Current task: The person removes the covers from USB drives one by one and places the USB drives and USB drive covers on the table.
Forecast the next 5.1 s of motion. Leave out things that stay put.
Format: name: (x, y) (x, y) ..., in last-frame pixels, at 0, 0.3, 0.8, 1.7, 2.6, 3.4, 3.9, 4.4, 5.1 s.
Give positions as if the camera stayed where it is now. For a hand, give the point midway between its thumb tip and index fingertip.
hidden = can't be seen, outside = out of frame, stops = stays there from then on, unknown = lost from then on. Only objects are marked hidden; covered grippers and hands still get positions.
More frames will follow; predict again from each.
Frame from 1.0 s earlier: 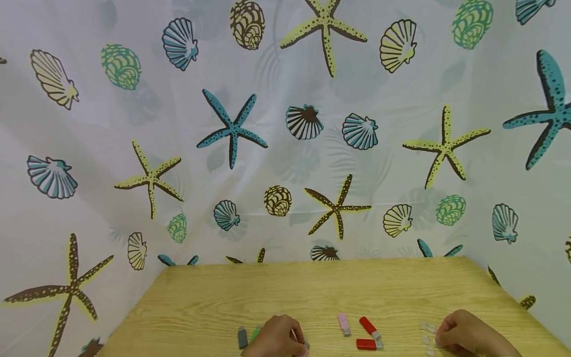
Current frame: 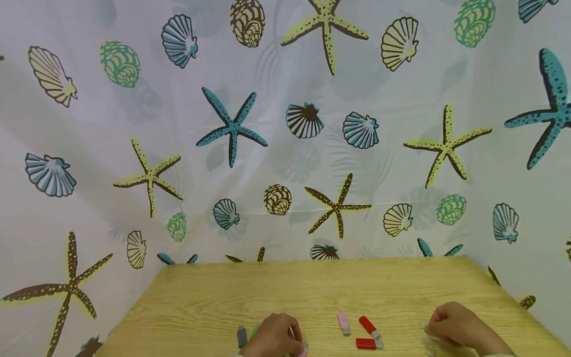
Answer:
pink USB drive: (344, 322) (344, 322) (344, 322) (346, 324) (335, 337) (329, 338) (330, 337) (331, 339) (332, 342)
clear plastic USB cap: (346, 331) (346, 331) (346, 331) hidden hidden (335, 337) (337, 335) hidden hidden
left hand: (304, 338) (314, 322) (340, 309) (346, 318) (339, 325) (328, 327) stops
right hand: (423, 321) (416, 319) (394, 325) (377, 332) (344, 335) (338, 330) (337, 327) (341, 326) (338, 330)

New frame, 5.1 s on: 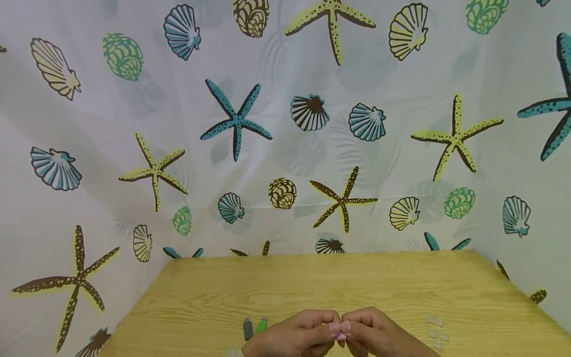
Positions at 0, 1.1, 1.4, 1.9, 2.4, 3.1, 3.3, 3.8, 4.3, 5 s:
pink USB drive: (339, 336) (337, 331) (334, 333) (329, 338) (323, 347) stops
clear plastic USB cap: hidden (362, 311) (375, 304) (400, 300) (435, 316) (448, 345) (448, 346) (448, 345) (448, 345) hidden
left hand: (337, 325) (337, 318) (337, 319) (329, 322) (325, 333) (327, 337) (327, 337) (325, 336) (324, 336) (321, 332)
right hand: (344, 324) (363, 300) (373, 296) (395, 291) (431, 306) (446, 335) (445, 334) (441, 331) (443, 331) (399, 323)

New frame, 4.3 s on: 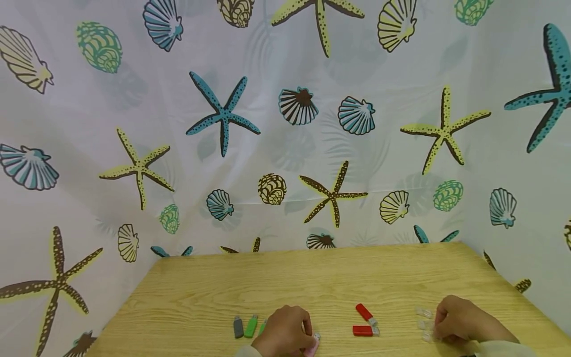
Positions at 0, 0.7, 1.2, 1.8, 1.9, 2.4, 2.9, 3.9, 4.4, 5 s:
red USB drive: (363, 330) (363, 330) (363, 330) (359, 329) (356, 328) (342, 334) (337, 338) (331, 329) (329, 326) (329, 331)
left hand: (314, 332) (312, 328) (314, 326) (318, 326) (320, 325) (335, 319) (338, 330) (333, 317) (330, 312) (331, 317)
right hand: (431, 324) (388, 316) (367, 325) (362, 326) (359, 325) (342, 327) (337, 331) (343, 321) stops

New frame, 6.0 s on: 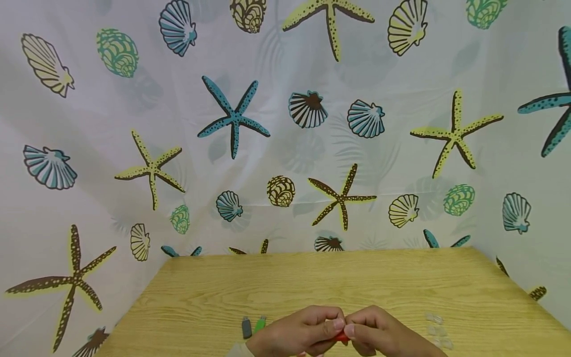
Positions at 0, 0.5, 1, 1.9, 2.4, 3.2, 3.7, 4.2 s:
red USB drive: (340, 336) (339, 335) (337, 328) (334, 330) (335, 334) (336, 344) (338, 350) (337, 353)
clear plastic USB cap: hidden hidden (347, 325) (360, 305) (384, 296) (438, 313) (447, 317) (452, 321)
left hand: (340, 321) (339, 322) (337, 318) (338, 314) (335, 315) (336, 326) (342, 335) (341, 337)
right hand: (350, 325) (353, 324) (354, 319) (357, 295) (382, 288) (433, 303) (442, 307) (444, 311)

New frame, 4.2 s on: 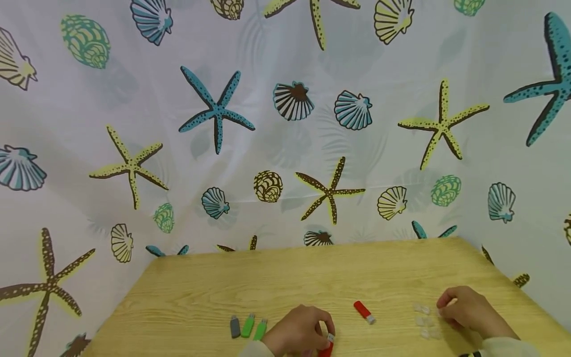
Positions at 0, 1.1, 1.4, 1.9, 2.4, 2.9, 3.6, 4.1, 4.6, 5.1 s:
clear plastic USB cap: (371, 319) (371, 319) (371, 319) (371, 319) (371, 319) (371, 319) (368, 318) (368, 319) (368, 324) (359, 320)
right hand: (431, 303) (429, 304) (428, 304) (427, 302) (417, 295) (385, 297) (366, 312) (367, 313) (368, 322) (359, 321)

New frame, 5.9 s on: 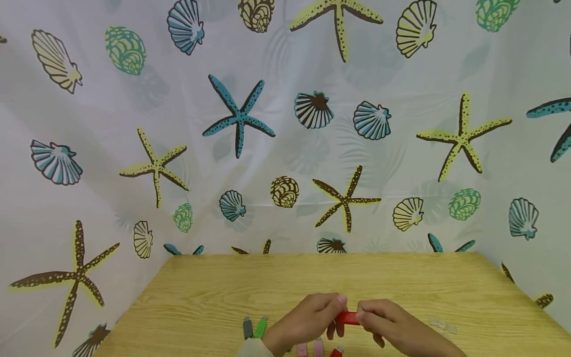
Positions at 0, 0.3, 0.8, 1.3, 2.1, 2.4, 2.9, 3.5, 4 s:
red USB drive: (348, 318) (351, 320) (352, 327) (352, 331) (355, 335) (355, 335) (357, 337) (360, 340) (355, 331)
clear plastic USB cap: (360, 318) hidden hidden hidden hidden hidden hidden (367, 337) (384, 305)
left hand: (345, 302) (350, 308) (354, 315) (354, 321) (354, 325) (355, 328) (355, 329) (356, 332) (357, 323)
right hand: (363, 313) (363, 311) (358, 313) (356, 317) (356, 321) (356, 322) (359, 324) (368, 323) (385, 297)

